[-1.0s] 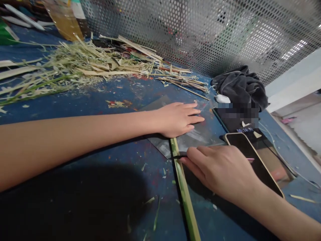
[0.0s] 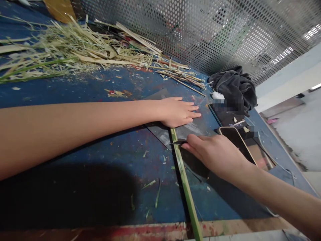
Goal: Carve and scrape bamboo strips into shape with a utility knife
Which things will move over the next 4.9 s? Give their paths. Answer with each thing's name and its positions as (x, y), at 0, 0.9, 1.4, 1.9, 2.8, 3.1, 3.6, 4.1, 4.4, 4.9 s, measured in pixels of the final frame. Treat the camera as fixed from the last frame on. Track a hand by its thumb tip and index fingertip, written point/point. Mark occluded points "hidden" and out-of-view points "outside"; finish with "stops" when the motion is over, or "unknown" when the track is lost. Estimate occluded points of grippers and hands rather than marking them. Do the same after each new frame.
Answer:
slim dark craft knife: (192, 141) (202, 171) (208, 174) (214, 178) (235, 217) (217, 186) (195, 149) (200, 156) (200, 158) (199, 159)
right hand: (184, 146)/(193, 149) (194, 179)/(204, 184) unknown

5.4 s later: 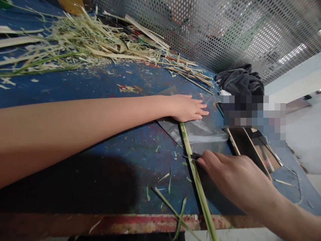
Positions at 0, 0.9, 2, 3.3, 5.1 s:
long green and pale bamboo strip: (191, 159) (186, 152) (184, 154) (184, 149) (190, 148)
slim dark craft knife: (211, 160) outside (204, 151) outside hidden
right hand: (199, 164)/(209, 171) outside (194, 149)/(199, 151) outside unknown

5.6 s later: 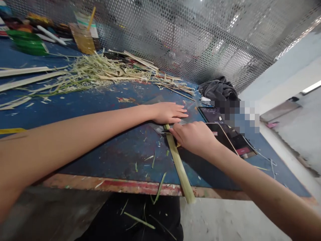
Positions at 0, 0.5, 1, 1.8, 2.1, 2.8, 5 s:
long green and pale bamboo strip: (174, 150) (173, 149) (172, 150) (173, 149) (173, 149) (173, 148) (173, 135)
slim dark craft knife: (181, 133) (195, 156) (182, 131) (199, 159) (202, 171) (196, 156) (183, 149)
left hand: (181, 121)/(188, 117) (181, 123)/(190, 117) (182, 121)/(189, 116) (181, 121)/(190, 116) (181, 121)/(190, 116) (181, 122)/(189, 116) outside
right hand: (172, 130)/(180, 133) (185, 154)/(191, 158) (172, 130)/(179, 131) (185, 160)/(192, 163) (190, 180)/(199, 183) (184, 157)/(192, 160) (178, 152)/(179, 151)

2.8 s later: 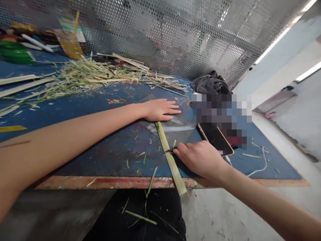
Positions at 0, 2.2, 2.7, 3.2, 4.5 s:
long green and pale bamboo strip: (166, 146) (163, 132) (165, 133) (163, 134) (207, 125)
slim dark craft knife: (187, 151) (174, 145) (174, 145) (173, 146) (217, 144)
left hand: (172, 120)/(180, 113) outside/(177, 236) (137, 181)/(139, 168) (125, 187)/(130, 180) outside/(95, 225)
right hand: (175, 153)/(183, 155) (168, 148)/(170, 147) (168, 148)/(170, 148) (169, 147)/(173, 146) (209, 139)/(208, 149)

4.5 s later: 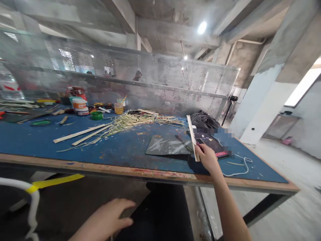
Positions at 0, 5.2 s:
long green and pale bamboo strip: (193, 137) (177, 130)
slim dark craft knife: (200, 147) (181, 134)
left hand: (122, 216)/(130, 205) (152, 229)/(158, 215)
right hand: (195, 145)/(197, 152) (174, 136)/(176, 134)

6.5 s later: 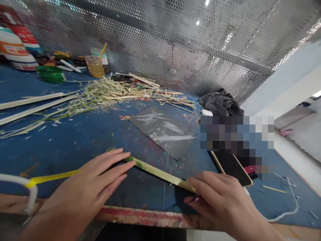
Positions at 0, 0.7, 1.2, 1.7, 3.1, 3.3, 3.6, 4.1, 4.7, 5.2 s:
long green and pale bamboo strip: (160, 174) (164, 160) (151, 153) (109, 144) (148, 139) (159, 131) (140, 137) (135, 150) (124, 149) (166, 118)
slim dark craft knife: (200, 197) (206, 184) (205, 214) (190, 229) (196, 216) (212, 190) (203, 212) (192, 213) (163, 204) (171, 182)
left hand: (121, 178)/(137, 163) (132, 221)/(155, 206) (93, 167)/(105, 153) (129, 196)/(130, 216) (84, 148)/(88, 151) unknown
right hand: (188, 199)/(186, 189) (198, 182)/(197, 188) (197, 205)/(185, 203) (180, 216)/(172, 208) (174, 194)/(179, 192) (188, 176)/(192, 174) (178, 193)/(183, 191) (160, 206)/(164, 212) (151, 191)/(155, 194) (168, 168)/(166, 171)

